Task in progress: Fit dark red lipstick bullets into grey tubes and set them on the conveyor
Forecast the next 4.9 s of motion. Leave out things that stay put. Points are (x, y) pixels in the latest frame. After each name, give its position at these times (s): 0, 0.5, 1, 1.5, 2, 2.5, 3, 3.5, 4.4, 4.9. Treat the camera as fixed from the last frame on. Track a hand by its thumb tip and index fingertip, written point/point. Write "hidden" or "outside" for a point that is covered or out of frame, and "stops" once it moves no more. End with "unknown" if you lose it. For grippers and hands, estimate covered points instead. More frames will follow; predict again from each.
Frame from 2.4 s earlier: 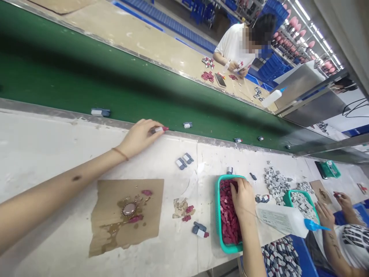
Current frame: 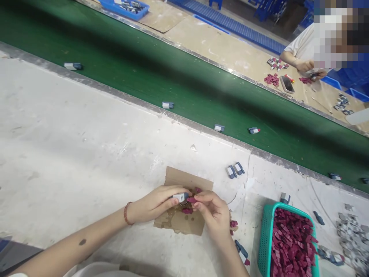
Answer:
grey lipstick tube: (180, 198) (179, 202) (185, 207) (233, 136) (237, 139) stops
grey lipstick tube: (219, 128) (219, 128) (219, 128) (219, 128) (288, 154) (234, 176) (176, 180) (178, 181) (182, 196) (210, 205)
dark red lipstick bullet: (191, 200) (185, 203) (197, 211) (236, 136) (233, 140) stops
dark red lipstick bullet: hidden hidden hidden hidden hidden (248, 216) (180, 200) (184, 198) (190, 194) (218, 207)
left hand: (179, 197)/(191, 197) (180, 203)/(183, 210) (187, 207)/(185, 215) (230, 137)/(229, 130) (261, 148)/(262, 148) (219, 168)/(215, 164) (184, 178)/(183, 172) (184, 186)/(188, 180) (185, 195)/(191, 192) (193, 198)/(202, 194)
right hand: (196, 201)/(193, 201) (188, 204)/(184, 206) (198, 213)/(189, 206) (287, 224)/(278, 217) (299, 226)/(292, 224) (252, 211)/(242, 210) (185, 199)/(184, 212) (186, 198)/(181, 207) (195, 189)/(194, 199) (230, 214)/(221, 214)

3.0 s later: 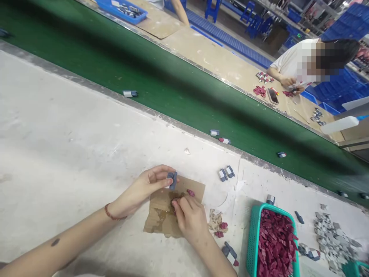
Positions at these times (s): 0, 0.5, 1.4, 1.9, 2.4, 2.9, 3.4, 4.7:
grey lipstick tube: (172, 180) (174, 184) (174, 197) (190, 200) (232, 139) (290, 163) stops
grey lipstick tube: (215, 132) (215, 132) (215, 132) (215, 132) (215, 132) (285, 168) (197, 177) (175, 193)
dark red lipstick bullet: (174, 202) (177, 199) (185, 195) (215, 208) (266, 181) (294, 166) stops
dark red lipstick bullet: hidden hidden hidden hidden hidden (291, 251) (207, 208) (183, 195)
left hand: (177, 180)/(177, 174) (177, 188)/(181, 182) (177, 197)/(184, 194) (185, 199)/(195, 196) (233, 141)/(233, 139) (256, 156)/(259, 158) (195, 172)/(192, 169) (173, 196)/(180, 197)
right hand: (178, 201)/(175, 215) (178, 200)/(173, 210) (188, 191)/(186, 200) (220, 214)/(212, 215) (280, 232)/(272, 228) (293, 246)/(280, 244) (202, 206)/(199, 209) (188, 194)/(183, 196)

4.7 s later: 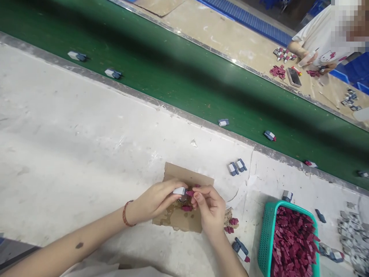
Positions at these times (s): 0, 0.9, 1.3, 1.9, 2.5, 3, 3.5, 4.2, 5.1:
grey lipstick tube: (180, 191) (191, 179) (236, 129) (335, 163) stops
grey lipstick tube: (223, 122) (223, 122) (223, 122) (289, 149) (204, 175) (168, 179) (166, 183) (173, 194) (171, 181)
dark red lipstick bullet: (190, 193) (215, 186) (261, 137) (340, 169) stops
dark red lipstick bullet: hidden hidden hidden (340, 249) (242, 210) (181, 198) (183, 197) (185, 196) (182, 180)
left hand: (180, 192)/(188, 193) (186, 179)/(189, 172) (227, 125)/(224, 123) (261, 142)/(265, 141) (200, 166)/(196, 159) (176, 181)/(184, 167) (179, 179)/(177, 188) (181, 195)/(179, 203) (168, 188)/(174, 180)
right hand: (196, 191)/(190, 192) (247, 217)/(237, 210) (284, 225)/(276, 218) (328, 239)/(307, 232) (233, 203)/(231, 200) (185, 199)/(182, 206) (188, 198)/(180, 208) (193, 196)/(189, 199) (244, 216)/(234, 209)

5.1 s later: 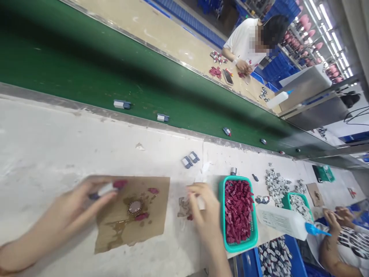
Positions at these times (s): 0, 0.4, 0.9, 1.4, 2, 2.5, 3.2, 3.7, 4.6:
grey lipstick tube: (104, 190) (145, 169) (183, 148) (213, 132) stops
grey lipstick tube: (163, 118) (163, 118) (163, 118) (144, 137) (111, 170) (108, 185) (111, 193) (118, 198) (171, 115)
dark red lipstick bullet: (120, 184) (157, 164) (191, 146) (218, 132) stops
dark red lipstick bullet: hidden hidden (237, 195) (187, 192) (151, 197) (121, 202) (127, 194) (124, 194) (175, 118)
right hand: (192, 194)/(183, 192) (235, 202)/(230, 202) (239, 198)/(230, 192) (190, 190)/(187, 191) (139, 203)/(128, 214) (145, 203)/(130, 215) (147, 191)/(148, 191) (142, 196)/(138, 198) (244, 204)/(239, 198)

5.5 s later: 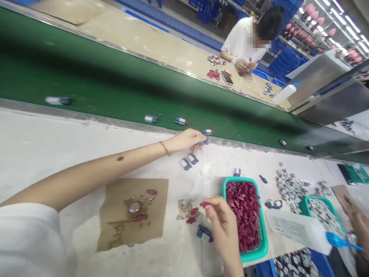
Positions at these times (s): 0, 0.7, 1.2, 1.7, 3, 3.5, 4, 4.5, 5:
grey lipstick tube: (203, 142) (131, 178) (125, 184) (123, 190) (126, 202) (179, 123) (196, 125) stops
grey lipstick tube: (151, 119) (151, 119) (151, 119) (151, 119) (151, 119) (151, 119) (151, 119) (175, 134) (195, 146)
dark red lipstick bullet: (205, 204) (129, 204) (129, 202) (129, 199) (132, 192) (186, 123) (202, 127) stops
dark red lipstick bullet: hidden hidden hidden hidden hidden hidden (238, 197) (240, 201) (215, 202)
left hand: (206, 137)/(202, 147) (115, 177)/(122, 174) (115, 180)/(123, 171) (111, 176)/(129, 190) (128, 198)/(131, 209) (184, 127)/(184, 122) (183, 144)/(183, 147) (229, 141)/(232, 138) (198, 142)/(197, 153)
right hand: (206, 205)/(201, 204) (144, 206)/(134, 212) (143, 208)/(129, 215) (135, 201)/(130, 210) (131, 197)/(127, 202) (238, 202)/(234, 199) (240, 198)/(237, 196) (244, 201)/(240, 194) (215, 203)/(215, 197)

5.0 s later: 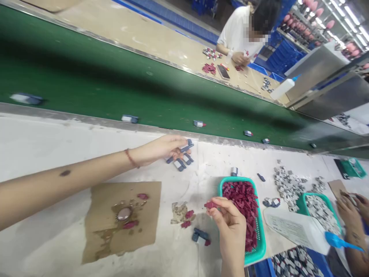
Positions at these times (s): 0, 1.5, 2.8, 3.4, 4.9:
grey lipstick tube: (187, 145) (108, 195) (154, 133) (170, 120) (170, 120)
grey lipstick tube: (130, 119) (130, 119) (130, 119) hidden (80, 183)
dark red lipstick bullet: (210, 205) (101, 192) (159, 132) (177, 122) (177, 122)
dark red lipstick bullet: hidden hidden hidden (228, 188) (117, 209)
left hand: (191, 142)/(190, 153) (107, 197)/(117, 200) (158, 137)/(163, 134) (203, 133)/(206, 134) (102, 185)/(118, 181)
right hand: (210, 207)/(210, 200) (128, 196)/(130, 197) (227, 192)/(222, 186) (230, 191)/(225, 188) (126, 208)/(115, 219)

